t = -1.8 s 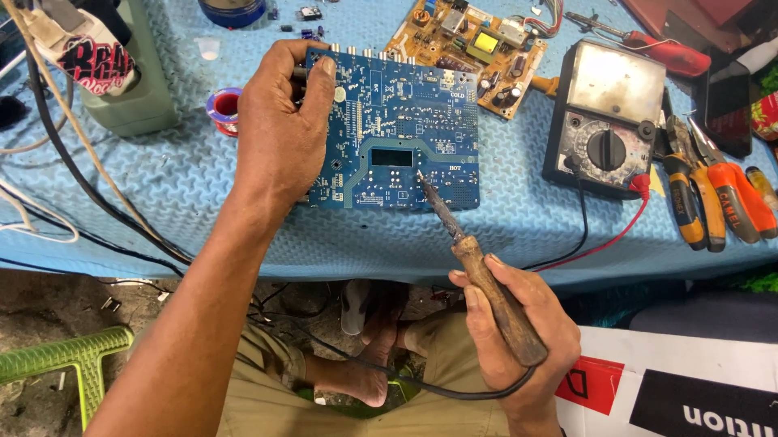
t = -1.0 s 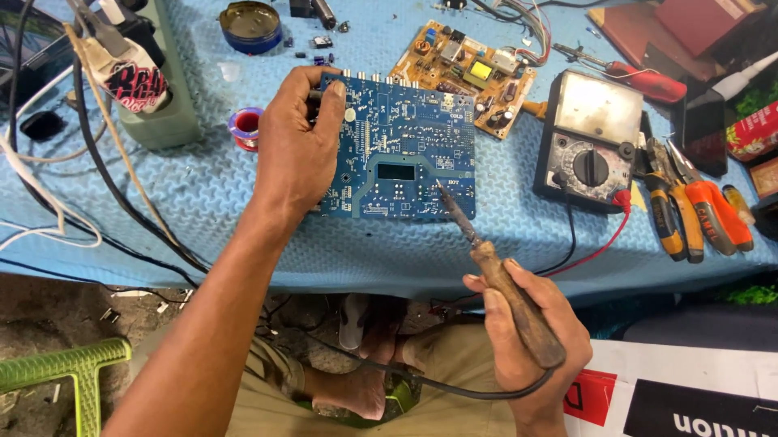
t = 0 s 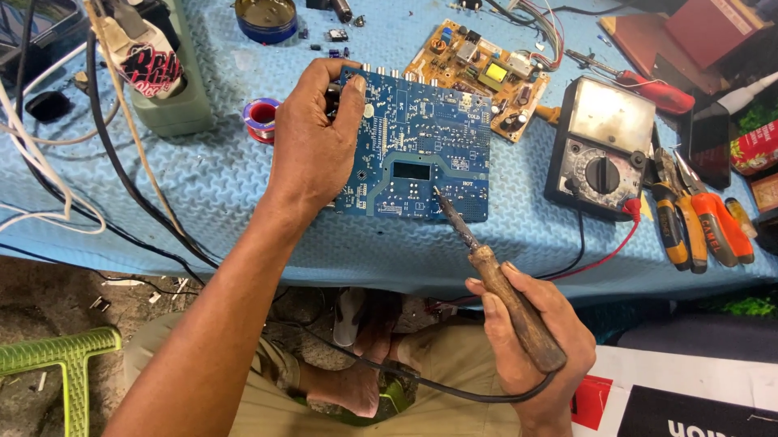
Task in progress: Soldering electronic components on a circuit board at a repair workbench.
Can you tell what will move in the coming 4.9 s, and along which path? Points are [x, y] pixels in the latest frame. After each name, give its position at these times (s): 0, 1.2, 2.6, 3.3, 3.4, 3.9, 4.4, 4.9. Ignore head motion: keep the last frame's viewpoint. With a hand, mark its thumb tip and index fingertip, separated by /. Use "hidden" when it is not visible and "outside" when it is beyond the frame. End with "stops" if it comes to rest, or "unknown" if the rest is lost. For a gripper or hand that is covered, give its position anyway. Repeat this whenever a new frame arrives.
blue circuit board: [410, 144] [412, 145] [444, 135] [443, 137] [442, 133] [462, 85] [458, 60] [468, 47]
wooden-handled soldering iron: [497, 278] [546, 212] [541, 196] [556, 186] [559, 182] [623, 103] [640, 43] [667, 2]
left hand: [359, 83]/[364, 81] [360, 83]/[364, 71] [414, 50]/[423, 5] [373, 109]/[389, 14] [363, 135]/[388, 18] [393, 58]/[390, 12] [402, 14]/[404, 6] outside
right hand: [490, 299]/[506, 279] [501, 195]/[498, 202] [479, 235]/[528, 198] [498, 218]/[545, 190] [502, 216]/[551, 184] [555, 142]/[620, 101] [566, 88]/[638, 37] [580, 51]/outside

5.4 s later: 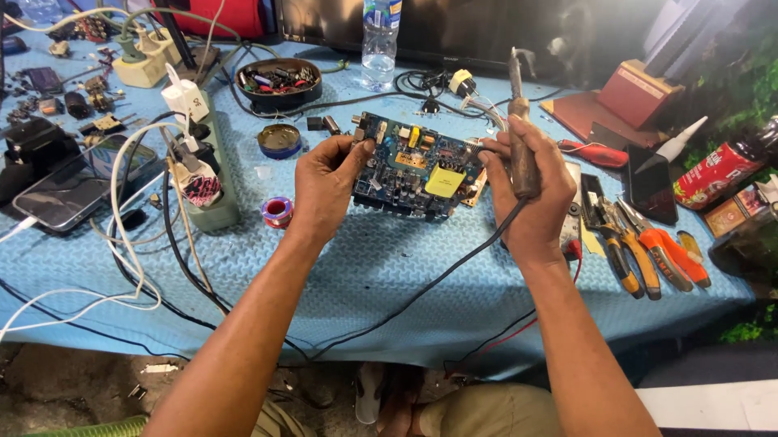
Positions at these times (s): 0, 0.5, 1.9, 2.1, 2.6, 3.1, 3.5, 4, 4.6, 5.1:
blue circuit board: [411, 168] [409, 167] [406, 166] [408, 166] [406, 166] [407, 174] [400, 183] [394, 191] [382, 206] [383, 207]
wooden-handled soldering iron: [521, 124] [499, 148] [501, 153] [502, 154] [501, 156] [501, 160] [498, 177] [491, 192] [466, 221] [484, 229]
left hand: [370, 144]/[370, 146] [358, 145]/[364, 147] [346, 151]/[352, 140] [349, 156]/[353, 144] [360, 166]/[355, 145] [359, 176]/[352, 147] [350, 178]/[328, 161] [350, 172]/[348, 171] [328, 174]/[336, 162] [341, 185]/[342, 163]
right hand: [486, 154]/[513, 121] [484, 169]/[503, 144] [480, 181]/[500, 152] [482, 181]/[501, 152] [480, 181]/[500, 154] [476, 184]/[504, 157] [472, 201]/[504, 171] [468, 218]/[496, 194] [446, 243]/[455, 225] [457, 247]/[472, 232]

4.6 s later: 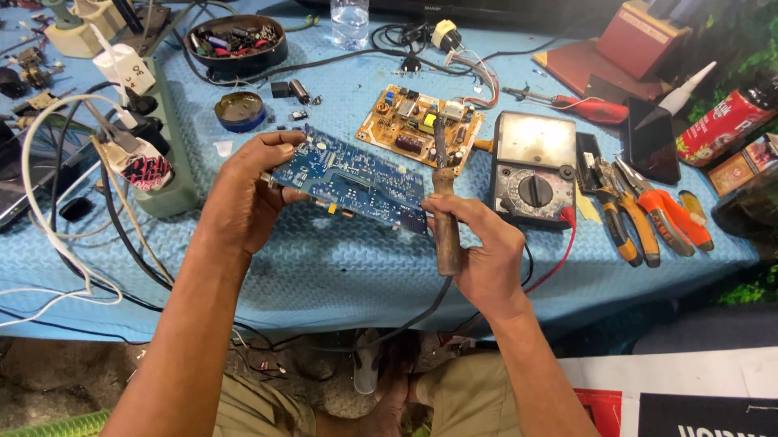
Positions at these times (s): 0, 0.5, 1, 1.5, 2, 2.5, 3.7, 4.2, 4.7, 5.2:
wooden-handled soldering iron: [444, 194] [464, 202] [474, 296] [451, 303] [435, 298] [425, 298] [425, 300] [424, 299] [427, 298] [434, 298]
left hand: [286, 147]/[297, 133] [301, 159]/[303, 133] [287, 166]/[288, 138] [288, 152]/[282, 129] [286, 154]/[285, 126] [287, 157]/[278, 125] [290, 163]/[278, 123] stops
right hand: [423, 219]/[430, 200] [435, 224]/[450, 207] [460, 316]/[479, 286] [446, 318]/[457, 293] [427, 313]/[435, 292] [414, 314]/[423, 296] [412, 316]/[424, 296] [417, 314]/[416, 293] [421, 315]/[419, 293] [423, 314]/[436, 293]

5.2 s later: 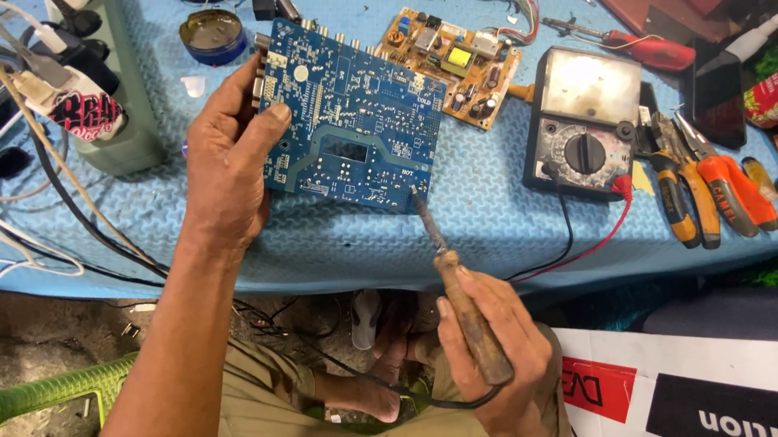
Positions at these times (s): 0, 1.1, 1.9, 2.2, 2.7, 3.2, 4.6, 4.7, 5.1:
wooden-handled soldering iron: [459, 286] [443, 288] [445, 287] [444, 288] [455, 289] [448, 287] stops
right hand: [445, 304]/[463, 281] [431, 308]/[449, 283] [429, 306]/[446, 281] [431, 308]/[446, 280] [444, 304]/[462, 279] [436, 307]/[456, 280] [440, 305]/[463, 285] [441, 305]/[461, 285] [436, 306]/[455, 283]

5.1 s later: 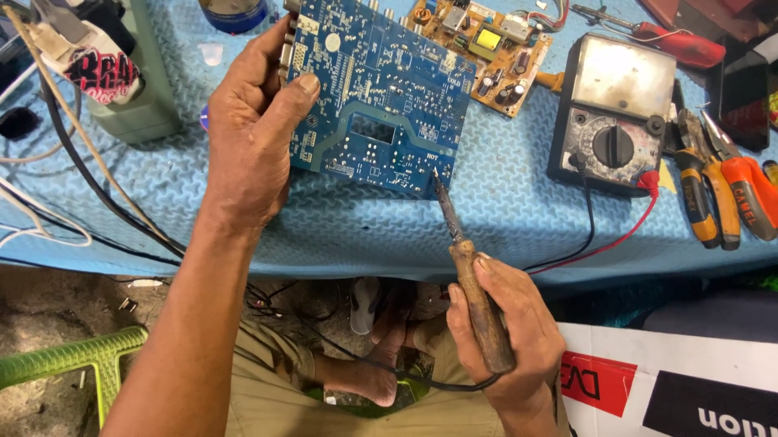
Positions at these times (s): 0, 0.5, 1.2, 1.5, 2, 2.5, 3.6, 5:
blue circuit board: [379, 95] [380, 95] [380, 97] [379, 97] [382, 93] [383, 92] [380, 94] [364, 123]
wooden-handled soldering iron: [470, 272] [466, 276] [465, 274] [466, 273] [479, 272] [470, 272] [474, 272] [532, 204]
left hand: [306, 82]/[287, 16] [305, 81]/[289, 19] [307, 81]/[292, 18] [307, 80]/[294, 19] [305, 79]/[290, 19] [306, 80]/[285, 18] [308, 80]/[290, 18] [479, 387]/[411, 407]
right hand: [457, 295]/[479, 272] [450, 295]/[472, 273] [449, 295]/[469, 273] [450, 293]/[473, 271] [463, 295]/[490, 275] [454, 295]/[484, 273] [458, 292]/[487, 272] [522, 224]/[543, 196]

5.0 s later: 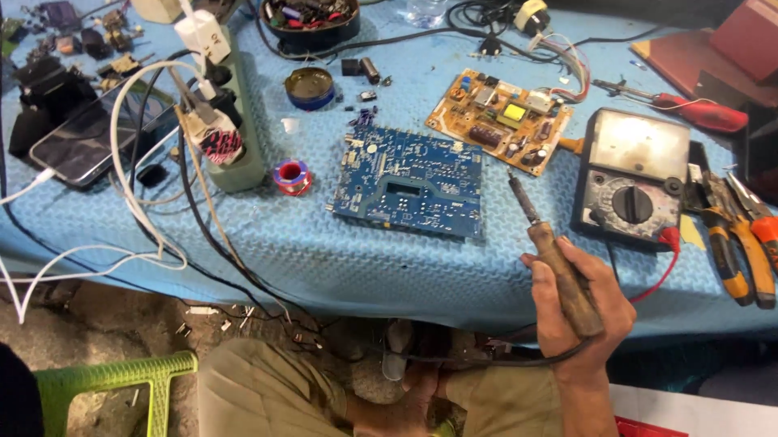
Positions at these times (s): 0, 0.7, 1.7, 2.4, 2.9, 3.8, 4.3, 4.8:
wooden-handled soldering iron: [552, 252] [555, 259] [557, 260] [559, 302] [545, 301] [532, 294] [523, 296] [522, 295]
left hand: [501, 415]/[439, 434] [315, 193]/[318, 149] [337, 168]/[356, 150] [419, 204]/[436, 194] [452, 216]/[445, 219] [449, 219]/[440, 224] [447, 217]/[434, 227] [442, 214]/[427, 234]
right hand: [543, 269]/[562, 246] [546, 276]/[561, 251] [548, 275]/[562, 249] [547, 310]/[561, 283] [530, 311]/[541, 282] [515, 302]/[529, 277] [503, 305]/[518, 280] [501, 305]/[516, 279]

